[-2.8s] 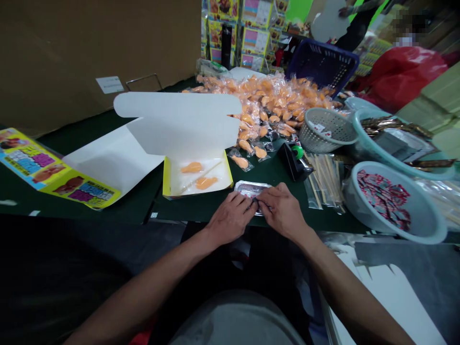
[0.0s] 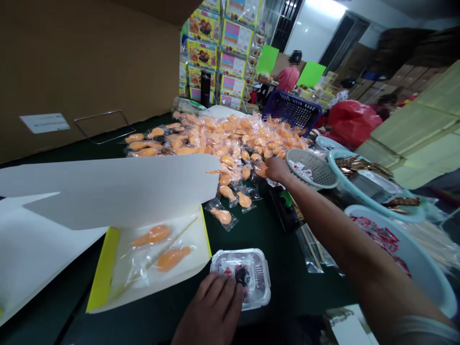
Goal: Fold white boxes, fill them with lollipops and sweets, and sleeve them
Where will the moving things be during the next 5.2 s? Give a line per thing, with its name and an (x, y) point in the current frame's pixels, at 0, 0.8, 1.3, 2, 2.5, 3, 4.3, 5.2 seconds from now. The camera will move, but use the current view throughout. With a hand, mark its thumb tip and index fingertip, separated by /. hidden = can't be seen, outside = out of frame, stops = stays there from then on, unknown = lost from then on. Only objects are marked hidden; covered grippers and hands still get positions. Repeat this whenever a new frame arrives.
wrapped orange wing-shaped sweet: hidden hidden hidden (331, 146) (398, 234) (408, 231) (421, 229) (418, 256)
wrapped orange sweet: hidden hidden hidden hidden hidden hidden (345, 319) (372, 274)
bunch of wrapped orange sweets: hidden hidden hidden (333, 146) (391, 236) (405, 231) (404, 244) (420, 287)

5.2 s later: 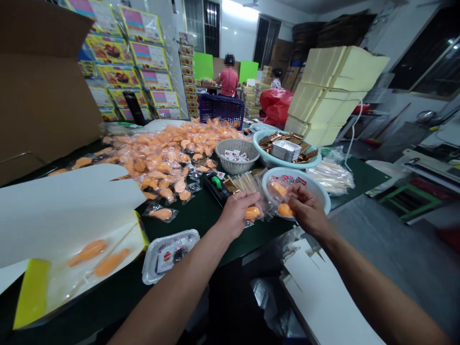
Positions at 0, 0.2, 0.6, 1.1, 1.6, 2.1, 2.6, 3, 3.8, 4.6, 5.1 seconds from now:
wrapped orange wing-shaped sweet: (279, 190) (284, 185) (306, 179) (289, 189) (255, 211) (239, 253) (196, 292) (175, 307) (184, 273) (224, 256) (188, 298)
wrapped orange sweet: (252, 213) (251, 211) (250, 217) (249, 225) (248, 233) (242, 280) (200, 324) outside (172, 334) (204, 214) (205, 208)
bunch of wrapped orange sweets: (285, 209) (288, 207) (302, 193) (294, 200) (296, 197) (299, 205) stops
empty clear plastic wrapper: (253, 190) (252, 185) (254, 195) (272, 237) stops
left hand: (262, 192)/(258, 197) (259, 194)/(255, 204) (251, 195)/(249, 199) (267, 203)/(268, 182) (258, 214)/(256, 211) (243, 256)/(240, 253) (177, 296)/(187, 295) (169, 320)/(173, 323) (146, 324)/(155, 308) (185, 208)/(183, 199) (188, 307)/(186, 290)
right hand: (284, 198)/(287, 192) (287, 195)/(292, 192) (312, 189)/(313, 184) (297, 197)/(294, 192) (300, 188)/(296, 189) (241, 250)/(241, 251) (211, 289)/(204, 283) (202, 312)/(200, 277) (190, 271)/(199, 264) (232, 255)/(236, 246) (203, 298)/(207, 285)

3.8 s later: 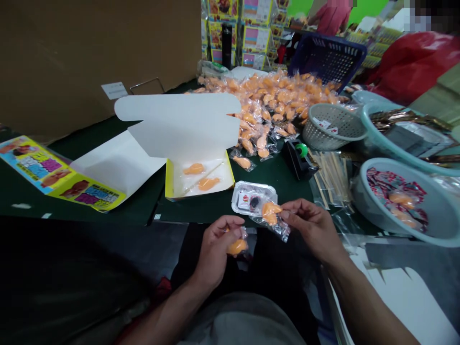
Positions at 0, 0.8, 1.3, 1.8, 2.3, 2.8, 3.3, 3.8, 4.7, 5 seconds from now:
wrapped orange wing-shaped sweet: (271, 213) (300, 217) (276, 232) (275, 242) (267, 247) (264, 246) (265, 265) (264, 263) (253, 204) (250, 202)
wrapped orange sweet: (237, 246) (278, 173) (281, 167) stops
left hand: (244, 232)/(244, 225) (285, 158)/(282, 149) (287, 240)/(273, 226) (273, 248)/(266, 237) (261, 237)/(263, 240) (261, 241)/(259, 241) (259, 240)/(258, 252) (251, 237)/(250, 251) (245, 219)/(254, 211) (244, 218)/(252, 209)
right hand: (283, 213)/(282, 212) (315, 220)/(314, 214) (292, 240)/(291, 231) (285, 237)/(283, 235) (274, 244)/(271, 236) (276, 239)/(273, 239) (268, 237)/(273, 252) (270, 239)/(270, 246) (258, 192)/(258, 188) (253, 202)/(251, 200)

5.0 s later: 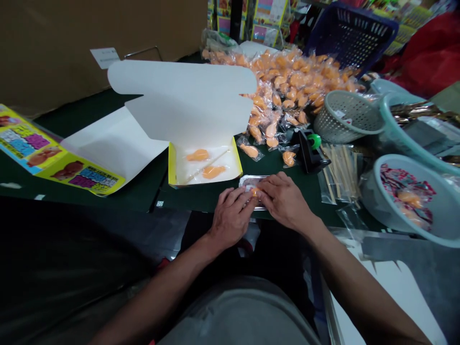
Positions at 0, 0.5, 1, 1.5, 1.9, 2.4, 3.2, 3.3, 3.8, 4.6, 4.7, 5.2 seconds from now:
empty clear plastic wrapper: (351, 219) (351, 219) (351, 219) (351, 219) (351, 219) (351, 219) (341, 217) (342, 221) (319, 235) hidden hidden hidden
left hand: (250, 208)/(260, 199) (255, 207)/(261, 192) (250, 215)/(251, 194) (227, 210)/(229, 206) (226, 204)/(227, 204) (226, 199)/(226, 200) (222, 198)/(222, 196) (221, 198)/(222, 196) (224, 199)/(224, 198) (227, 201)/(227, 201) (226, 202)/(227, 202) (245, 211)/(248, 198)
right hand: (261, 192)/(258, 190) (267, 202)/(265, 194) (301, 203)/(298, 198) (298, 202)/(294, 201) (294, 201)/(292, 201) (297, 198)/(291, 199) (348, 229)/(340, 218) (350, 226)/(348, 220) (333, 241)/(328, 237) (303, 253)/(306, 263) (297, 230)/(293, 223) (259, 213)/(260, 198)

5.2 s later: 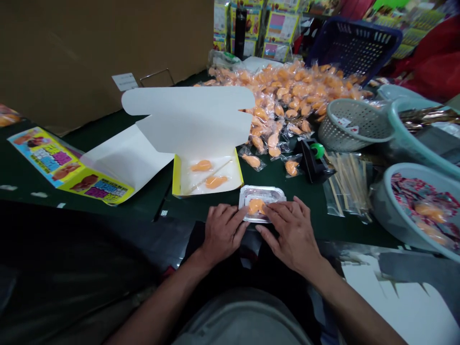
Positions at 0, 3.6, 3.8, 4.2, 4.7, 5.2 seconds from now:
gold foil packet: hidden outside (432, 158) (279, 233) (261, 259) (259, 246)
right hand: (259, 225)/(261, 209) outside outside (297, 232)/(298, 233) (275, 258)/(274, 251) (272, 258)/(265, 240)

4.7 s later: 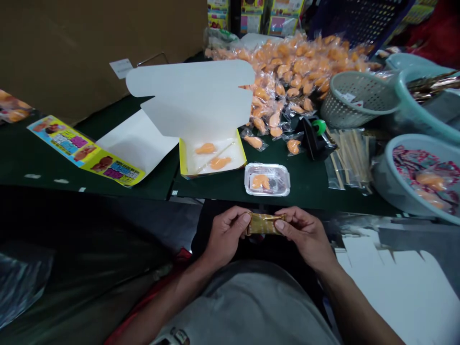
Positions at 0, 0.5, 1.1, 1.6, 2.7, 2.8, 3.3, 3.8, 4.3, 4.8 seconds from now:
foil tray: (267, 180) (267, 180) (263, 178) (268, 182) (234, 172) (234, 171) (237, 169) (237, 169) (237, 169) hidden
yellow and white folding box: (211, 148) (211, 148) (211, 148) (209, 148) (232, 159) (232, 158) (234, 163) (236, 165) (235, 172) (236, 176)
gold foil packet: (264, 224) (262, 213) (265, 178) (270, 182) (233, 170) (234, 168) (237, 166) (237, 166) (237, 166) hidden
left hand: (253, 216)/(254, 221) (250, 205)/(252, 208) (255, 193)/(263, 182) (225, 183)/(226, 166) (233, 197)/(231, 181) (234, 197)/(232, 181) (191, 145)/(166, 125) (199, 149)/(200, 147) (207, 172)/(206, 153) (197, 160)/(206, 164)
right hand: (277, 223)/(276, 219) (274, 224)/(267, 207) (267, 190)/(263, 175) (275, 195)/(269, 179) (235, 190)/(233, 168) (236, 190)/(232, 166) (282, 142)/(297, 129) (271, 151)/(267, 139) (260, 179)/(262, 158) (277, 194)/(264, 168)

